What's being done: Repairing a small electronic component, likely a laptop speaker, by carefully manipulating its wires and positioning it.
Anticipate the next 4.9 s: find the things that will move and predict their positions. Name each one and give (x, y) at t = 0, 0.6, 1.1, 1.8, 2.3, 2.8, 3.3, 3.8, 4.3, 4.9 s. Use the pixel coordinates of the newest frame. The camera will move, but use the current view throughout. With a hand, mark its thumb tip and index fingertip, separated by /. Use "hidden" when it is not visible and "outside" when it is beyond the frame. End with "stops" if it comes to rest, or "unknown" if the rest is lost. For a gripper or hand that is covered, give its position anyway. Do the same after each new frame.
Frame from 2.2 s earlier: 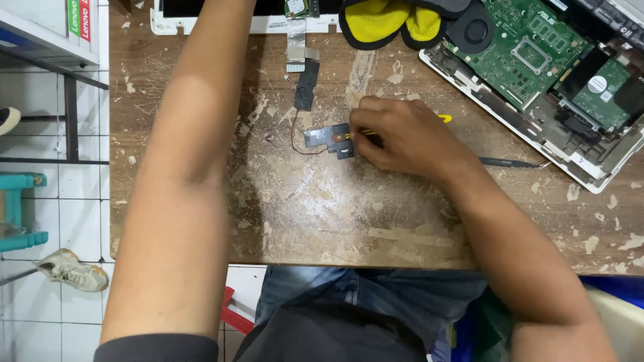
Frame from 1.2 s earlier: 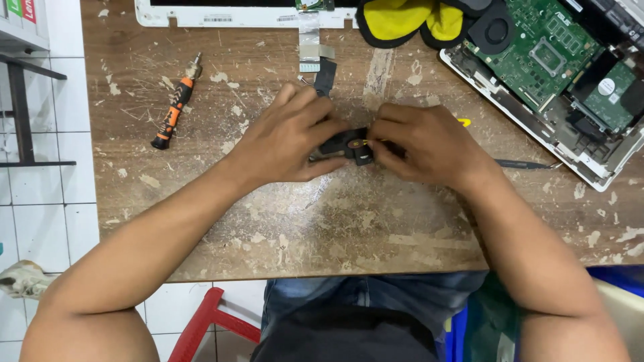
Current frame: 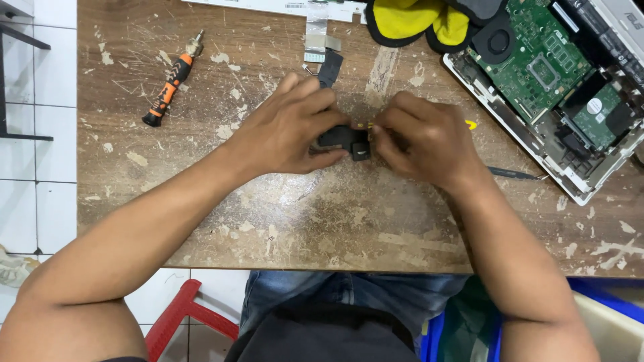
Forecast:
right hand: (382, 124)/(383, 130) (378, 138)/(380, 139) stops

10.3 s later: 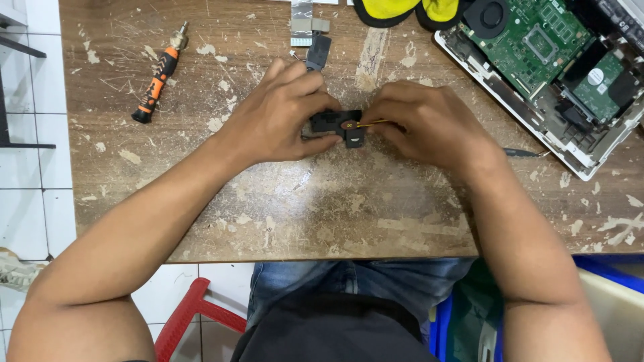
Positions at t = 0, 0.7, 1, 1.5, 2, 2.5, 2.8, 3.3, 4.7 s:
small yellow-handled brush: (392, 120) (397, 119) (397, 119) (396, 120) (395, 119) (391, 118) (395, 117) (402, 116) (402, 108)
right hand: (372, 129)/(364, 121) (377, 130)/(367, 122) (376, 130)/(365, 121) (374, 132)/(364, 123) (371, 130)/(363, 121) (370, 125)/(362, 120) (375, 127)/(364, 120) (381, 126)/(371, 118) (379, 117)/(375, 113)

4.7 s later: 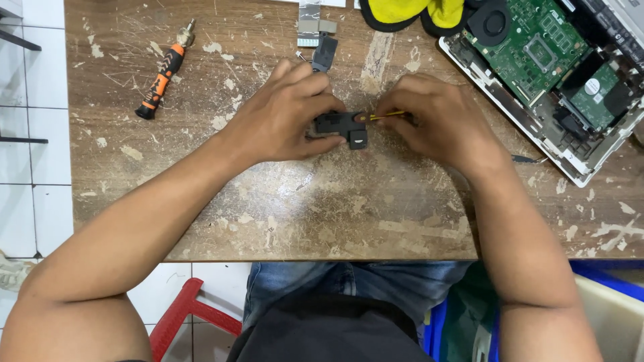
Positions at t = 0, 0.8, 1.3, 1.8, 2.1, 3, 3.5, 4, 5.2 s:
small yellow-handled brush: (406, 112) (413, 110) (412, 113) (406, 117) (417, 108) (401, 117) (398, 110) (394, 108) (379, 84)
left hand: (342, 146)/(338, 116) (342, 146)/(338, 115) (341, 146)/(338, 115) (342, 147)/(338, 114) (342, 146)/(339, 115) (343, 145)/(337, 116) (338, 127)/(342, 116) (339, 124)/(342, 116) (333, 127)/(346, 115)
right hand: (383, 120)/(380, 115) (388, 121)/(384, 116) (385, 123)/(383, 119) (381, 127)/(378, 122) (386, 122)/(386, 121) (384, 132)/(369, 120) (374, 127)/(361, 124) (380, 124)/(354, 126) (361, 127)/(349, 121)

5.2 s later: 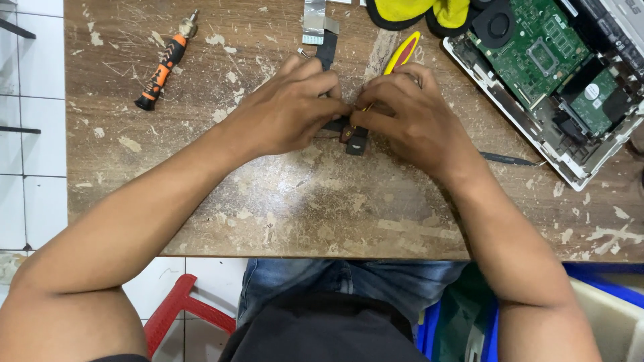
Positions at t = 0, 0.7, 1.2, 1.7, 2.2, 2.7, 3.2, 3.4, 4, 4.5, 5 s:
small yellow-handled brush: (383, 82) (375, 88) (377, 90) (375, 95) (375, 95) (377, 91) (378, 93) (376, 94) (381, 90) (380, 92) (380, 108)
left hand: (335, 124)/(349, 112) (341, 123)/(335, 112) (339, 119)/(327, 115) (338, 119)/(329, 114) (339, 119)/(328, 115) (340, 119)/(328, 116) (337, 120)/(328, 115) (337, 121)/(328, 115) (337, 120)/(328, 115) (332, 121)/(327, 117) (316, 142)/(332, 117)

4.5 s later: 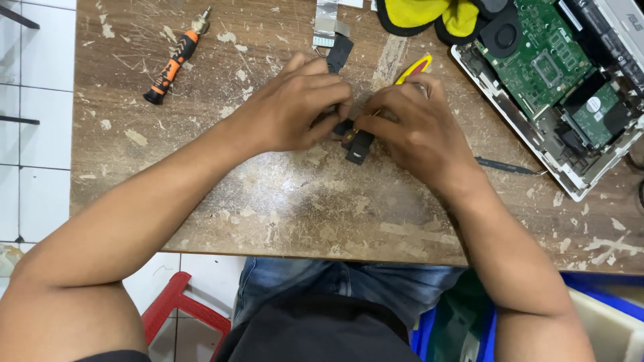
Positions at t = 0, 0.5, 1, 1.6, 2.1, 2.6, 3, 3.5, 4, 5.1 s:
small yellow-handled brush: (387, 96) (387, 111) (393, 119) (355, 117) (345, 120) (347, 118) (348, 117) (350, 125) (367, 121) (410, 131)
left hand: (339, 122)/(334, 118) (321, 142)/(339, 118) (327, 146)/(339, 118) (328, 147)/(343, 118) (332, 147)/(343, 117) (333, 148)/(341, 118) (334, 145)/(342, 117) stops
right hand: (376, 122)/(357, 118) (371, 122)/(354, 116) (372, 135)/(357, 131) (370, 125)/(362, 126) (363, 131)/(362, 133) (364, 131)/(362, 131) (362, 130)/(362, 127) (367, 136)/(361, 135) (376, 130)/(372, 129) (386, 137)/(387, 142)

